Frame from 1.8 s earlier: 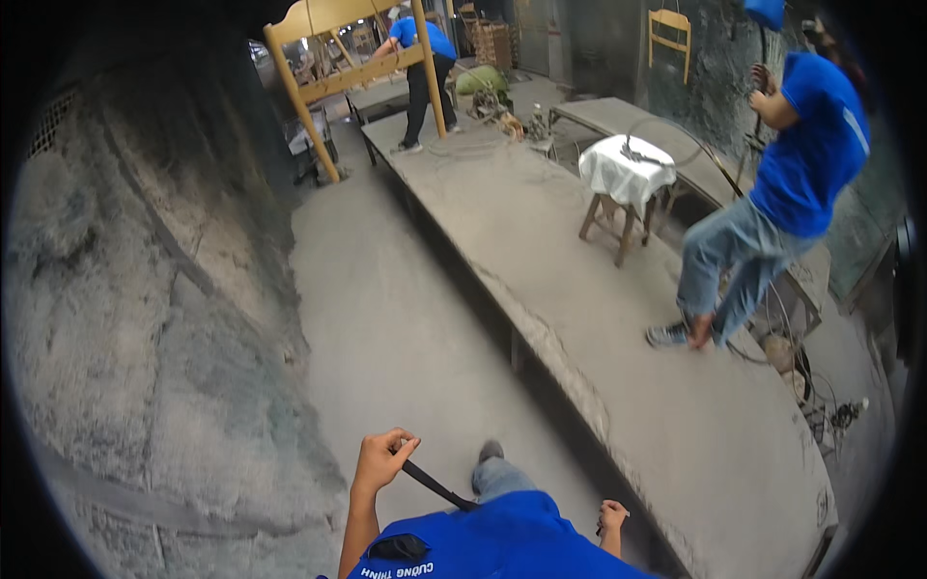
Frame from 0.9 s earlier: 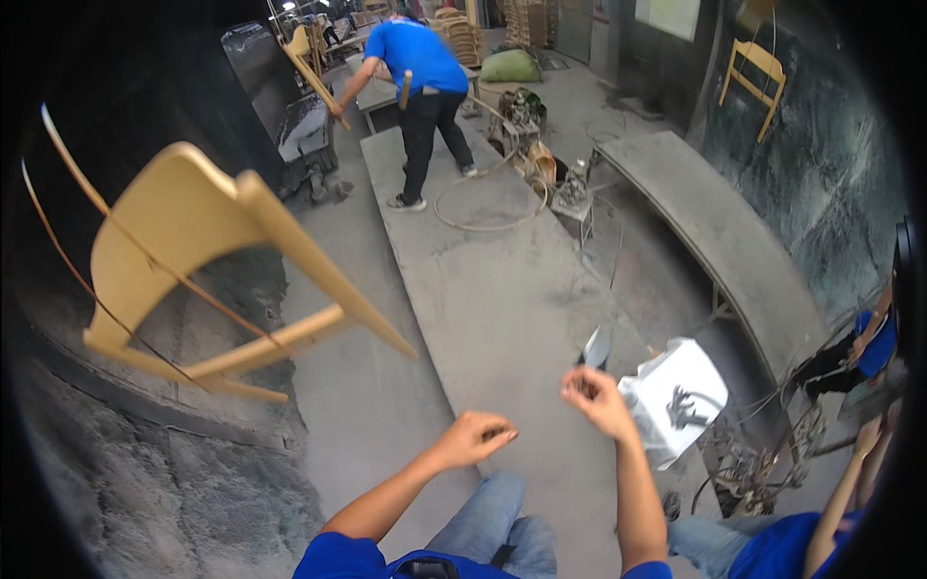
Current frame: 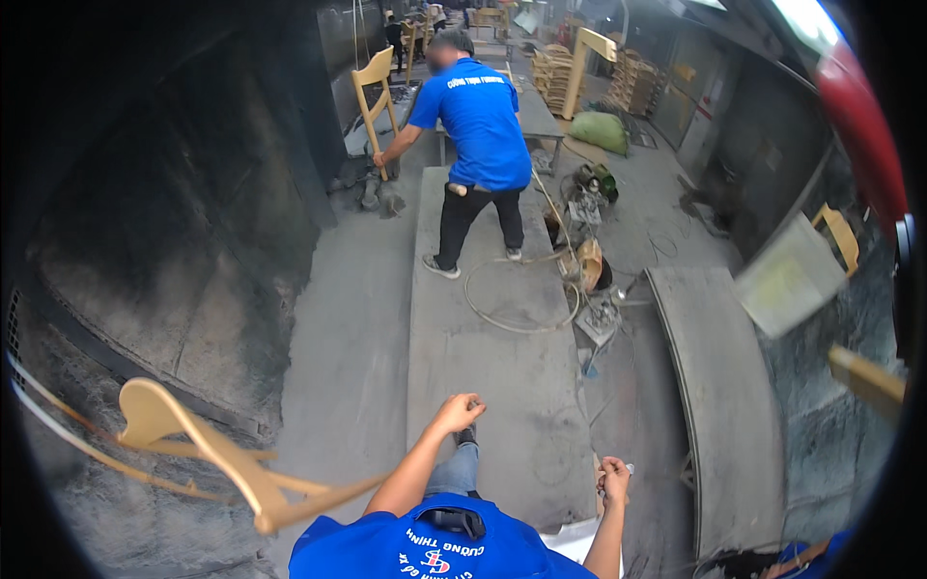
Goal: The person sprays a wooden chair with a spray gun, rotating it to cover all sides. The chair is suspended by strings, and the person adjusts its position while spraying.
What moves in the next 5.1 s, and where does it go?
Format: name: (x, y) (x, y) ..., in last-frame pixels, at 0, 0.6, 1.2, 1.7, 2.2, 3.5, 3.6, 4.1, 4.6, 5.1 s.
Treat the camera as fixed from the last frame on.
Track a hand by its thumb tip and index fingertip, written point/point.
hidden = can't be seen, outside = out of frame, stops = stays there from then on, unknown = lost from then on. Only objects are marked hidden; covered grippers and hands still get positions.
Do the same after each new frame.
black and white face mask: (626, 470) (600, 275) (562, 154) (544, 137) (530, 166) (511, 133) (507, 129) (494, 102) (487, 80) (476, 60)
left hand: (484, 408)/(480, 405) (483, 280)/(479, 283) (518, 160)/(512, 150) (504, 143)/(500, 137) (492, 142)/(488, 147) (505, 159)/(501, 164) (503, 155)/(502, 154) (500, 102)/(501, 106) (476, 84)/(476, 84) (459, 64)/(461, 65)
right hand: (604, 463)/(604, 465) (571, 406)/(570, 408) (544, 157)/(542, 156) (544, 130)/(542, 128) (533, 153)/(531, 152) (517, 129)/(515, 130) (514, 126)/(510, 126) (501, 99)/(496, 100) (495, 76)/(491, 75) (490, 56)/(488, 56)

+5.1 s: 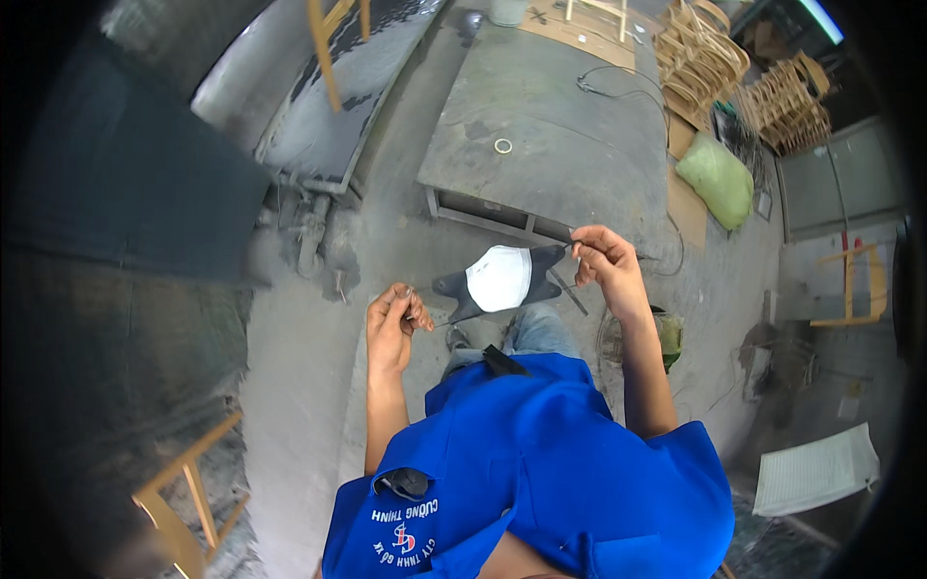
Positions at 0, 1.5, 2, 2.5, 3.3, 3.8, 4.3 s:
metal spray gun with hose: (584, 84) (584, 84) (584, 84) (584, 84) (493, 81) (399, 62) (468, 19)

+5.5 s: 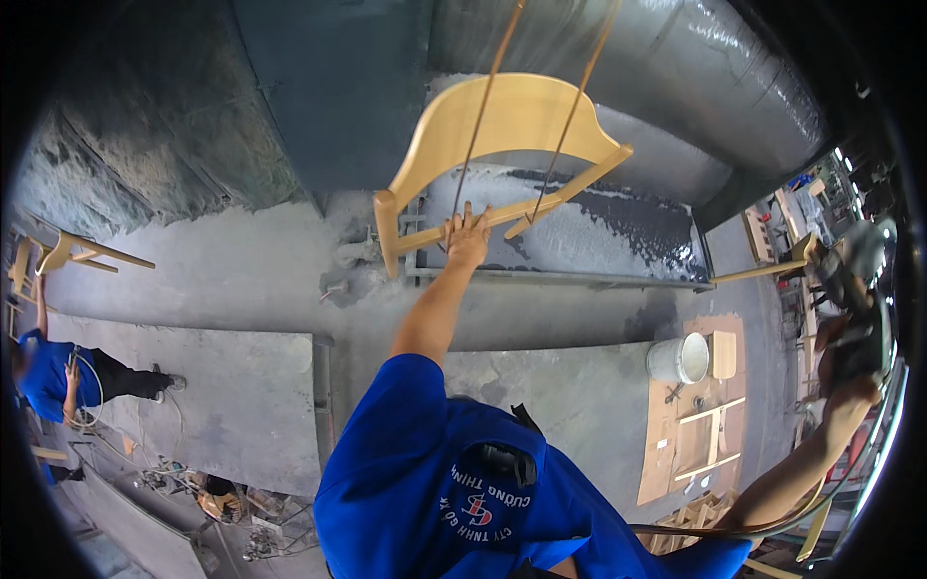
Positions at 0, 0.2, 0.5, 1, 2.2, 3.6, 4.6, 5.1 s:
wooden chair back frame: (500, 166) (507, 169) (512, 173) (510, 177) (437, 192) (419, 180) (425, 186) (423, 234)
metal spray gun with hose: (855, 297) (871, 212) (845, 264) hidden (813, 374) (720, 419) (686, 425) (676, 451)
left hand: (487, 233)/(489, 207) (494, 239)/(494, 209) (496, 247)/(498, 217) (499, 256)/(495, 233) (442, 277)/(441, 258) (456, 219)/(429, 214) (439, 243)/(430, 206) (439, 275)/(425, 275)
right hand: (844, 366)/(828, 332) (871, 306)/(852, 264) (894, 243)/(871, 198) unknown

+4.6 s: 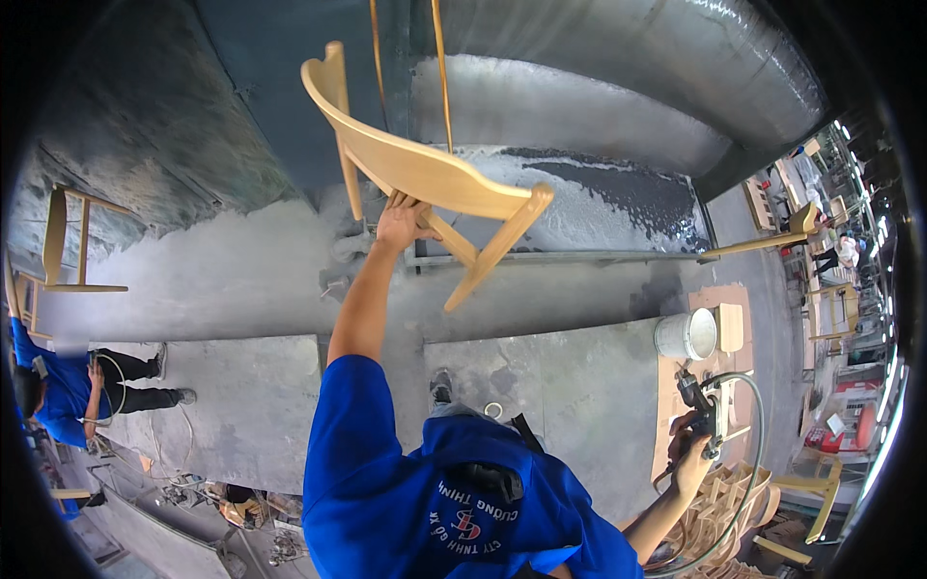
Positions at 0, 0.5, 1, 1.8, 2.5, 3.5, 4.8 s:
wooden chair back frame: (420, 181) (420, 231) (427, 292) (441, 292) (431, 326) (397, 316) (397, 317)
metal spray gun with hose: (698, 408) (698, 445) (685, 470) (664, 494) (641, 491) (632, 483) (652, 453)
left hand: (439, 238)/(427, 200) (441, 274)/(427, 274) (460, 345)/(441, 342) (467, 338)/(447, 325) (489, 349)/(459, 327) (475, 355)/(439, 332) (471, 358)/(444, 333)
right hand: (707, 432)/(688, 417) (708, 475)/(695, 444) (691, 494)/(676, 467) (670, 510)/(657, 485) (651, 512)/(632, 482) (629, 498)/(623, 491) (647, 473)/(639, 457)

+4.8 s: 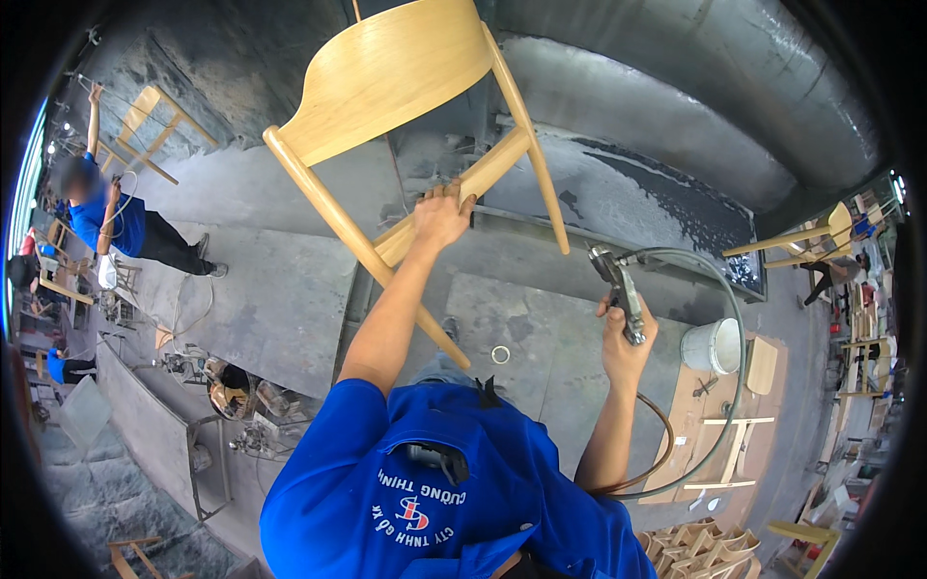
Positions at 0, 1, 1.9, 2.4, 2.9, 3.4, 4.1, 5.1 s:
wooden chair back frame: (420, 145) (369, 149) (372, 94) (385, 65) (392, 79) (396, 99) (400, 124) (378, 203)
metal spray gun with hose: (620, 289) (523, 277) (565, 277) (603, 98) (641, 142) (683, 346) (636, 440) (617, 394)
left hand: (471, 197)/(455, 177) (417, 183)/(407, 176) (346, 180)/(363, 171) (402, 135)/(408, 135) (415, 142)/(407, 126) (427, 164)/(419, 154) (437, 176)/(433, 172) (396, 219)/(430, 228)
right hand: (610, 302)/(608, 306) (513, 283)/(529, 293) (553, 280)/(560, 299) (598, 110)/(615, 110) (678, 172)/(653, 141) (707, 409)/(679, 338) (639, 449)/(628, 433) (615, 403)/(614, 386)

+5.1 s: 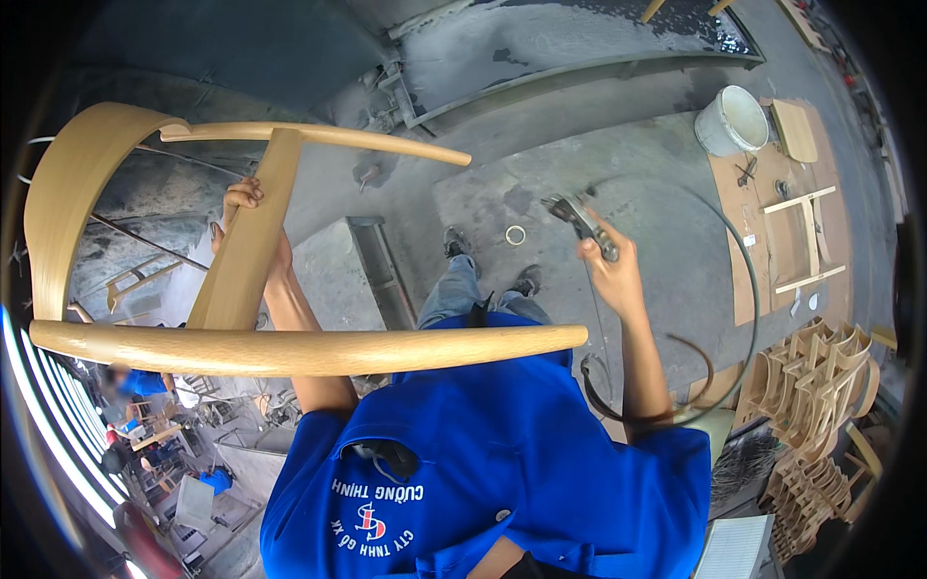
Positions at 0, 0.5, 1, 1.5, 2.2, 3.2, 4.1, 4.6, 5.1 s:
wooden chair back frame: (196, 232) (198, 251) (185, 243) (189, 234) (220, 184) (207, 209) (214, 200) (214, 185) (201, 176)
metal spray gun with hose: (584, 227) (600, 228) (563, 224) (403, 179) (586, 259) (453, 228) (371, 203) (321, 157) (374, 141)
left hand: (216, 229)/(252, 208) (223, 241)/(249, 223) (241, 220)/(266, 207) (245, 217)/(266, 209) (255, 185)/(260, 176) (248, 200)/(246, 207) (270, 190)/(246, 178) (271, 187)/(247, 180) (255, 160)/(234, 164)
right hand: (581, 240)/(582, 218) (602, 231)/(593, 245) (565, 238)/(564, 215) (414, 211)/(412, 157) (665, 318)/(573, 226) (451, 247)/(471, 238) (367, 219)/(386, 206) (314, 175)/(335, 156) (360, 151)/(388, 142)

